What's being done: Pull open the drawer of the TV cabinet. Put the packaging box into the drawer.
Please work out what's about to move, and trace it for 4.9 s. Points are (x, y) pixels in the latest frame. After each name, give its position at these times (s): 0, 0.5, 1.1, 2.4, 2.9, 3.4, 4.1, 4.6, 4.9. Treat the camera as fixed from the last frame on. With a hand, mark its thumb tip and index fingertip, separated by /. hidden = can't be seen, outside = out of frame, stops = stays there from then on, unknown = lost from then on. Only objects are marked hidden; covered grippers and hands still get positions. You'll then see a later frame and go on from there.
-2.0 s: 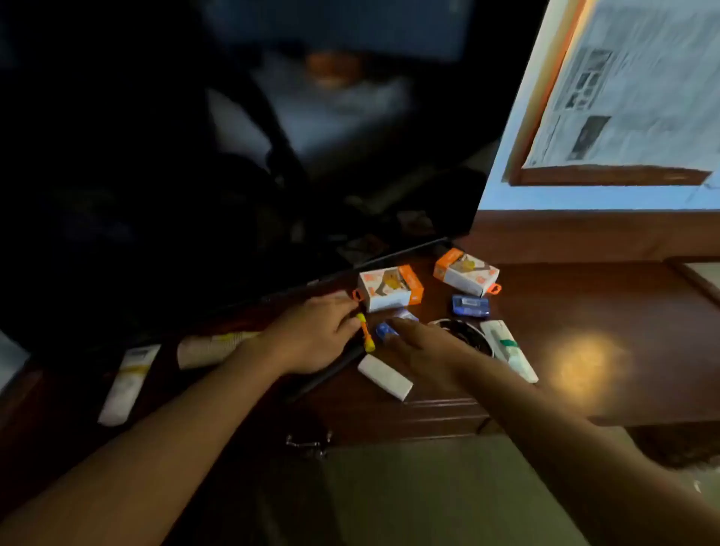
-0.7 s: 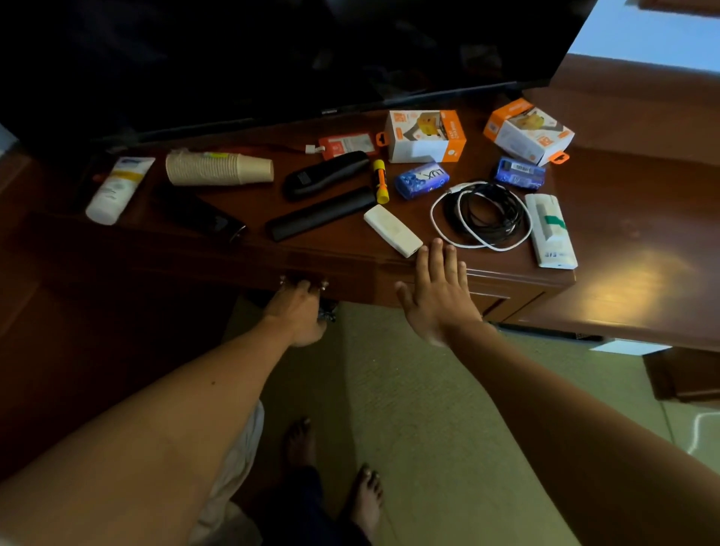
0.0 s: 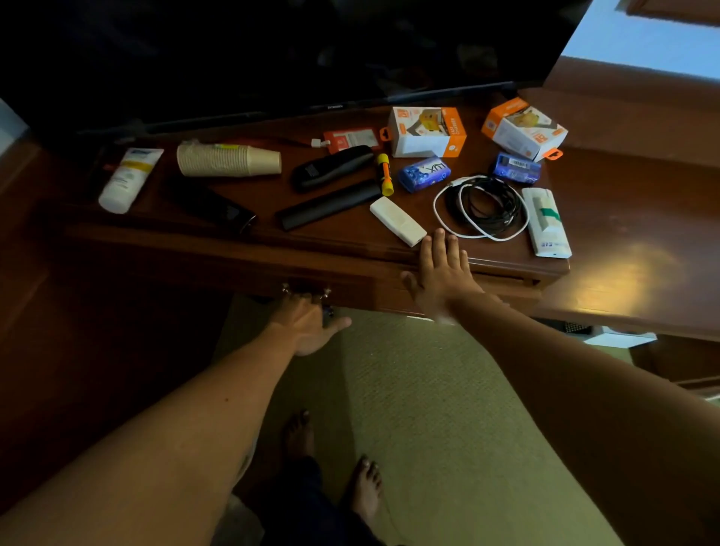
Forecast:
wooden cabinet drawer: (304, 276) (297, 298) (295, 309) (282, 342) (427, 279) stops
orange and white charger box: (426, 132) (426, 132) (426, 132) (426, 132) (426, 132) (426, 132) (429, 122) (437, 123) (446, 126)
orange and white charger box: (524, 129) (524, 129) (524, 129) (524, 129) (524, 129) (524, 129) (523, 117) (506, 127) (501, 129)
left hand: (350, 319)/(313, 298) (339, 369)/(306, 340) (331, 401)/(302, 372) (327, 489)/(291, 447) (409, 299)/(389, 279) (425, 199)/(422, 170) (472, 128)/(441, 110) (465, 148)/(458, 125) (454, 130)/(442, 110)
right hand: (405, 269)/(430, 236) (406, 270)/(429, 237) (388, 281)/(410, 247) (394, 300)/(412, 269) (429, 284)/(426, 275) (503, 205)/(494, 211) (509, 132)/(529, 122) (530, 147)/(511, 119) (520, 115)/(520, 95)

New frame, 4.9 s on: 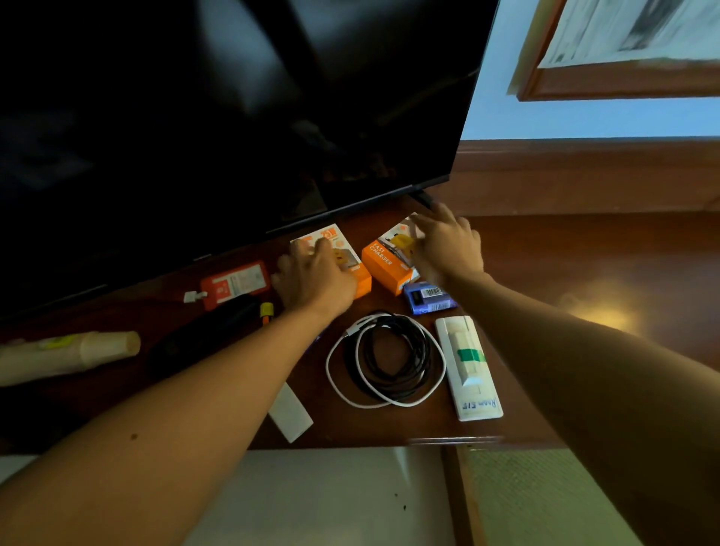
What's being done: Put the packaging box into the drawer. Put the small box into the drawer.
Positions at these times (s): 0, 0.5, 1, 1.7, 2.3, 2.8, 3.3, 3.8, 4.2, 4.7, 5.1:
orange and white charger box: (333, 262) (334, 264) (315, 261) outside outside outside outside stops
orange and white charger box: (399, 252) (397, 251) (378, 242) outside outside outside stops
blue Lux soap box: (308, 335) (308, 335) (308, 335) (308, 335) (308, 335) (308, 335) (308, 335) (308, 335) (314, 326) (321, 316) (352, 339)
blue soap box with barcode: (429, 297) (429, 297) (429, 297) (429, 297) (429, 297) (429, 297) (429, 297) (429, 297) (425, 299) (422, 292) (425, 319)
left hand: (339, 269)/(326, 244) (363, 255)/(308, 233) (345, 261)/(303, 232) outside/(285, 497) outside/(331, 544) outside outside/(353, 543) (354, 408)/(353, 386) (319, 342)/(314, 307) (320, 330)/(318, 300) (353, 354)/(347, 304)
right hand: (415, 238)/(412, 212) (375, 228)/(416, 211) (346, 223)/(385, 198) outside/(386, 485) outside/(401, 539) outside outside (421, 421)/(418, 412) (427, 318)/(425, 279) (422, 313)/(416, 277) (436, 350)/(428, 303)

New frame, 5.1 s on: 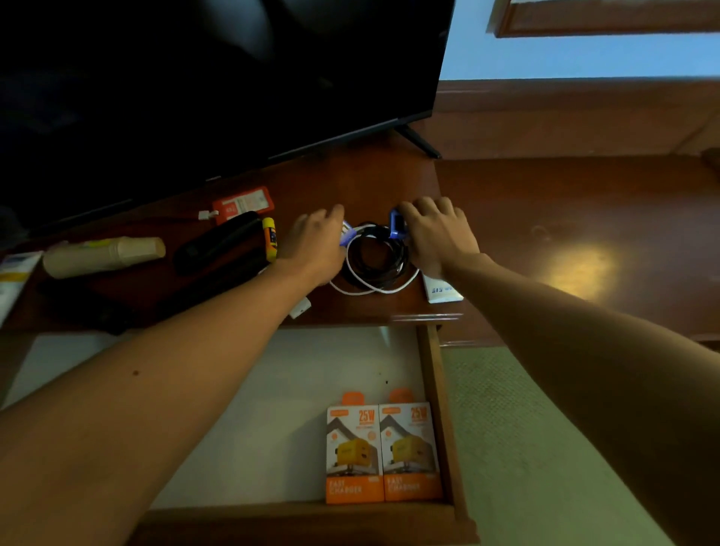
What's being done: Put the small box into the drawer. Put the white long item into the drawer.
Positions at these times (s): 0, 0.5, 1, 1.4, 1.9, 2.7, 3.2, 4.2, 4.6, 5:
blue Lux soap box: (341, 234) (360, 335) (348, 370) (357, 370) (349, 370) (357, 376) (357, 376) (351, 377) stops
blue soap box with barcode: (403, 224) (393, 331) (385, 362) (385, 371) (388, 374) (392, 376) (392, 376) (401, 377) stops
small plain white remote: (297, 305) (297, 305) (297, 305) (297, 305) (297, 305) (297, 305) (297, 305) (272, 282) (285, 278) (299, 284)
white remote with green tape: (441, 284) (441, 284) (441, 284) (441, 284) (441, 284) (441, 284) (441, 284) (441, 284) (437, 262) (440, 267)
left hand: (342, 246)/(337, 207) (360, 353)/(357, 316) (348, 383)/(352, 350) (352, 381)/(361, 362) (340, 389)/(347, 357) (347, 398)/(357, 363) (345, 399)/(356, 361) (309, 296)/(297, 281) (314, 290)/(277, 271) (318, 297)/(288, 271)
right hand: (410, 245)/(404, 207) (405, 356)/(397, 314) (390, 382)/(381, 347) (389, 387)/(383, 362) (389, 401)/(381, 367) (388, 403)/(386, 369) (389, 406)/(386, 370) (405, 300)/(409, 287) (418, 293)/(440, 259) (434, 295)/(455, 263)

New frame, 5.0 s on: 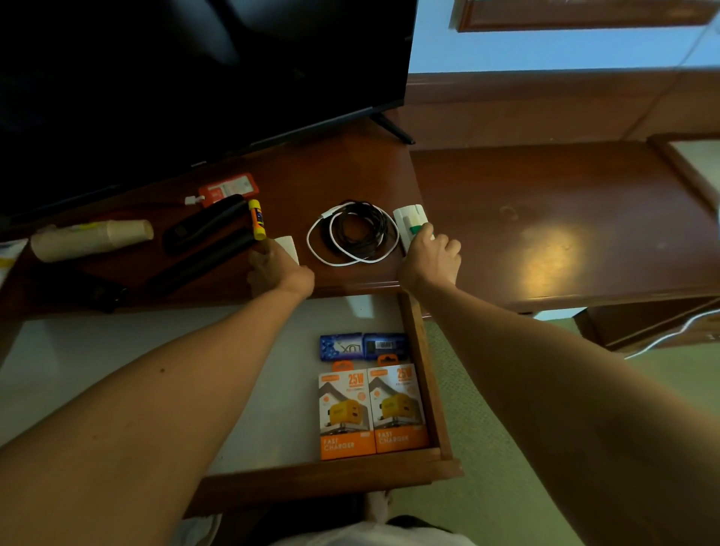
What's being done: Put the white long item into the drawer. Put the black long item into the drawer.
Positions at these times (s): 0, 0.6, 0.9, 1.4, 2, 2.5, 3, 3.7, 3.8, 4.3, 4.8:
small plain white remote: (286, 257) (276, 352) (256, 390) (259, 397) (254, 410) (277, 429) (278, 436) stops
white remote with green tape: (416, 234) (343, 343) (286, 381) (276, 407) (278, 426) (286, 424) (259, 423) stops
curved black trimmer: (205, 223) (205, 223) (205, 223) (205, 223) (205, 223) (205, 223) (205, 223) (205, 223) (205, 219) (223, 217) (210, 227)
long flat black case: (201, 261) (201, 261) (201, 261) (201, 261) (201, 261) (201, 261) (201, 261) (190, 264) (195, 263) (200, 268) (213, 278)
left hand: (304, 269)/(275, 246) (286, 373)/(269, 357) (260, 404)/(246, 378) (262, 412)/(249, 362) (256, 412)/(255, 378) (267, 427)/(272, 394) (252, 400)/(258, 369) (149, 236)/(159, 228) (157, 225)/(163, 213) (198, 220)/(198, 204) (198, 240)/(193, 232)
right hand: (412, 261)/(430, 231) (321, 375)/(365, 312) (267, 420)/(307, 358) (271, 432)/(296, 384) (270, 407)/(282, 368) (293, 399)/(292, 374) (274, 387)/(277, 360) (191, 240)/(222, 232) (191, 241)/(226, 234) (189, 251)/(219, 237) (200, 271)/(238, 249)

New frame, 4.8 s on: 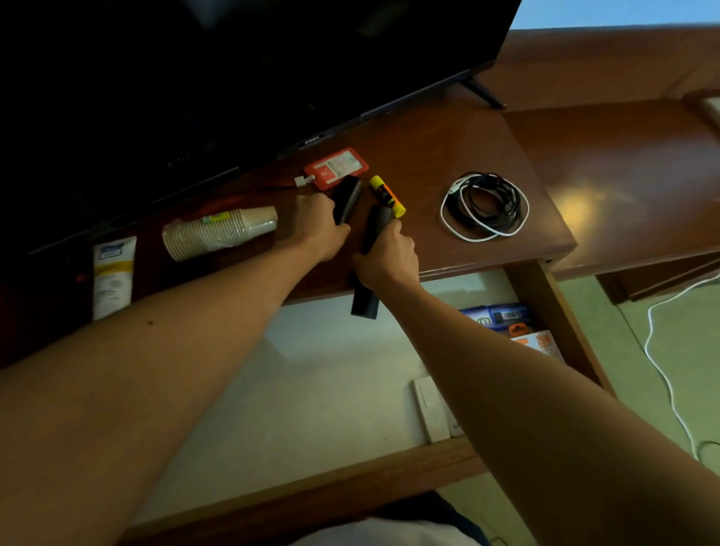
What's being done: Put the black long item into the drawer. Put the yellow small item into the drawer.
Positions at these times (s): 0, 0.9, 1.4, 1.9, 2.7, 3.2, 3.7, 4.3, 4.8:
curved black trimmer: (341, 208) (364, 377) (364, 392) (364, 395) (379, 398) stops
long flat black case: (371, 262) (412, 391) (407, 391) (408, 393) (409, 395) (410, 396) (409, 403) stops
yellow glue stick: (388, 196) (388, 196) (388, 196) (388, 196) (388, 196) (388, 196) (388, 196) (397, 192) (381, 232)
left hand: (348, 224)/(335, 215) (386, 394)/(361, 376) (387, 406)/(352, 376) (386, 399)/(347, 372) (393, 412)/(363, 380) (392, 410)/(366, 384) (270, 277)/(265, 273) (260, 272)/(200, 269) (270, 290)/(228, 302)
right hand: (357, 256)/(386, 230) (393, 395)/(403, 340) (401, 389)/(395, 335) (401, 382)/(396, 339) (402, 380)/(400, 339) (404, 383)/(403, 351) (389, 266)/(392, 269) (404, 217)/(398, 198) (374, 246)/(381, 219)

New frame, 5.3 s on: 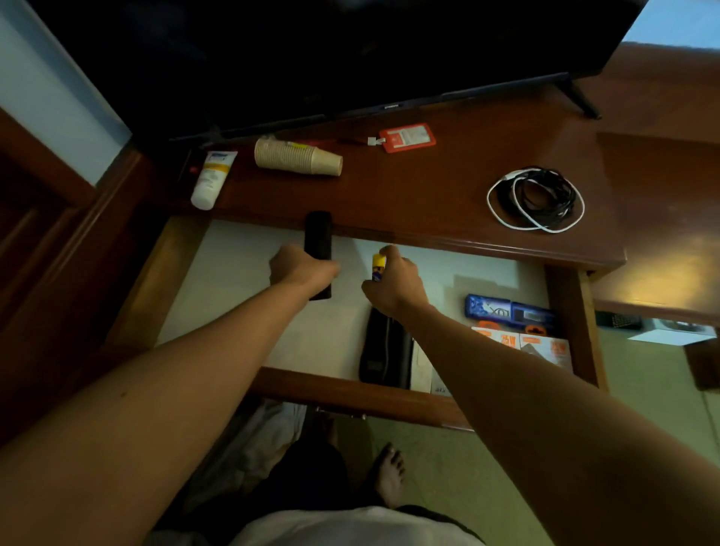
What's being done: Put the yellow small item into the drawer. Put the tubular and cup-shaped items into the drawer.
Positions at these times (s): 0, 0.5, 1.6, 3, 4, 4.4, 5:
glossy black cylinder: (318, 254) (329, 324) (333, 333) (294, 320) stops
yellow glue stick: (379, 270) (360, 332) (346, 353) (313, 346) (313, 346) (313, 346) hidden
white cream tube: (213, 179) (213, 179) (213, 179) (213, 179) (233, 191) (265, 230) (284, 306)
stack of paper cups: (298, 158) (298, 158) (298, 158) (298, 158) (298, 186) (311, 255) (314, 325)
left hand: (335, 269)/(312, 263) (346, 340)/(321, 328) (340, 352)/(327, 341) (265, 214)/(268, 204) (246, 208)/(233, 187) (272, 259)/(261, 231) (287, 329)/(277, 305)
right hand: (367, 284)/(381, 253) (357, 334)/(370, 308) (359, 355)/(362, 342) (293, 213)/(293, 208) (290, 200)/(315, 183) (290, 252)/(315, 256) (297, 323)/(328, 315)

